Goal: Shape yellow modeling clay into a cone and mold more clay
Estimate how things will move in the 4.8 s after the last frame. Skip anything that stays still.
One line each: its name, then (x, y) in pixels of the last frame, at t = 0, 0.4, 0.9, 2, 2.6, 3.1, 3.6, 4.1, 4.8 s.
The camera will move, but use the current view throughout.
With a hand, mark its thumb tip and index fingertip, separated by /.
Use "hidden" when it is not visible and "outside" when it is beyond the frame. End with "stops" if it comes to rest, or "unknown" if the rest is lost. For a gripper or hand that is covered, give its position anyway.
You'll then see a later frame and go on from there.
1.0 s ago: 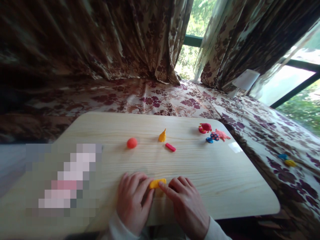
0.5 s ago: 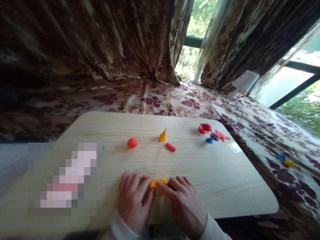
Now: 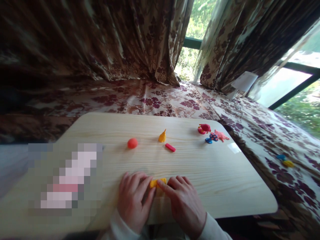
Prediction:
yellow clay bar: (158, 183) (158, 189) (157, 189) (158, 189) (159, 189) (157, 190) (157, 189) (159, 190) (158, 203)
left hand: (151, 186)/(155, 178) (150, 189)/(155, 186) (152, 190)/(156, 188) (151, 190)/(156, 189) (151, 191)/(156, 189) (152, 190)/(156, 189) (152, 190)/(156, 189) (158, 196)/(160, 194) (159, 196)/(165, 194)
right hand: (168, 193)/(155, 181) (166, 190)/(160, 187) (171, 194)/(160, 187) (165, 200)/(152, 190) (157, 204)/(149, 196) (170, 201)/(157, 190) (174, 199)/(161, 188) (166, 185)/(161, 184) (160, 215)/(149, 186)

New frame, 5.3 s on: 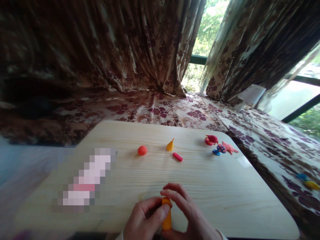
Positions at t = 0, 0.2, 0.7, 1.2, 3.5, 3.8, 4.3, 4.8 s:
yellow clay bar: (167, 214) (167, 216) (163, 204) (167, 196) (163, 192) stops
left hand: (169, 204)/(174, 202) (170, 206)/(175, 201) (165, 197)/(167, 196) (158, 200)/(161, 186) (152, 194)/(155, 190) (155, 194)/(157, 189) (155, 197)/(159, 190) (154, 198)/(158, 189)
right hand: (171, 229)/(159, 196) (171, 229)/(158, 202) (176, 219)/(167, 184) (172, 201)/(168, 193) (172, 200)/(164, 191) (173, 201)/(164, 199) (175, 207)/(158, 201) (176, 198)/(167, 195)

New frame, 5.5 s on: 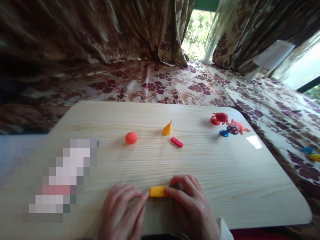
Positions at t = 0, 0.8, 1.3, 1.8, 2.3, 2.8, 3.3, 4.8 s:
left hand: (138, 208)/(149, 195) (152, 209)/(160, 196) (148, 200)/(154, 188) (147, 195)/(153, 187) (145, 193)/(151, 188) (147, 195)/(151, 189) (149, 194)/(151, 188) (148, 194)/(156, 185)
right hand: (175, 196)/(162, 189) (176, 194)/(162, 191) (178, 199)/(160, 191) (181, 200)/(161, 188) (173, 200)/(156, 192) (161, 203)/(147, 197) (173, 199)/(154, 195) (169, 194)/(164, 190)

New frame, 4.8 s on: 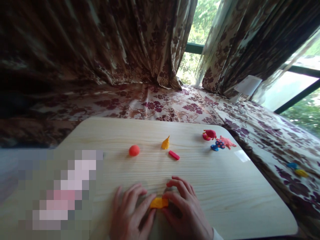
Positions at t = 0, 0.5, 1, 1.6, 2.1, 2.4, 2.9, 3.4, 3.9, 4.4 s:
left hand: (148, 205)/(156, 196) (148, 206)/(154, 197) (150, 208)/(153, 205) (147, 204)/(155, 197) (149, 205)/(153, 199) (147, 205)/(151, 202) (141, 208)/(147, 197) stops
right hand: (168, 205)/(163, 199) (169, 205)/(165, 198) (172, 205)/(166, 204) (169, 204)/(161, 205) (163, 206)/(158, 200) (162, 207)/(158, 200) (158, 209)/(152, 199) (155, 208)/(150, 200) (156, 207)/(151, 198) (160, 204)/(155, 202)

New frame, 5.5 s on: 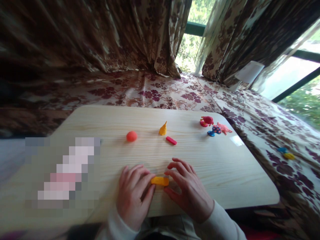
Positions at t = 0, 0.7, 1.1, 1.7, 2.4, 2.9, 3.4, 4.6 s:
yellow clay bar: (160, 181) (160, 181) (157, 181) (159, 183) (159, 184) (155, 183) (155, 185) (155, 188)
left hand: (150, 182)/(156, 176) (151, 188)/(161, 180) (153, 184)/(155, 181) (145, 191)/(154, 182) (153, 186)/(159, 184) (150, 184)/(154, 182) (152, 185)/(156, 184) (148, 189)/(156, 185)
right hand: (168, 185)/(163, 178) (176, 188)/(159, 177) (180, 184)/(162, 174) (159, 196)/(155, 173) (171, 177)/(159, 173) (162, 184)/(159, 184) (160, 185)/(159, 190) (161, 190)/(159, 193)

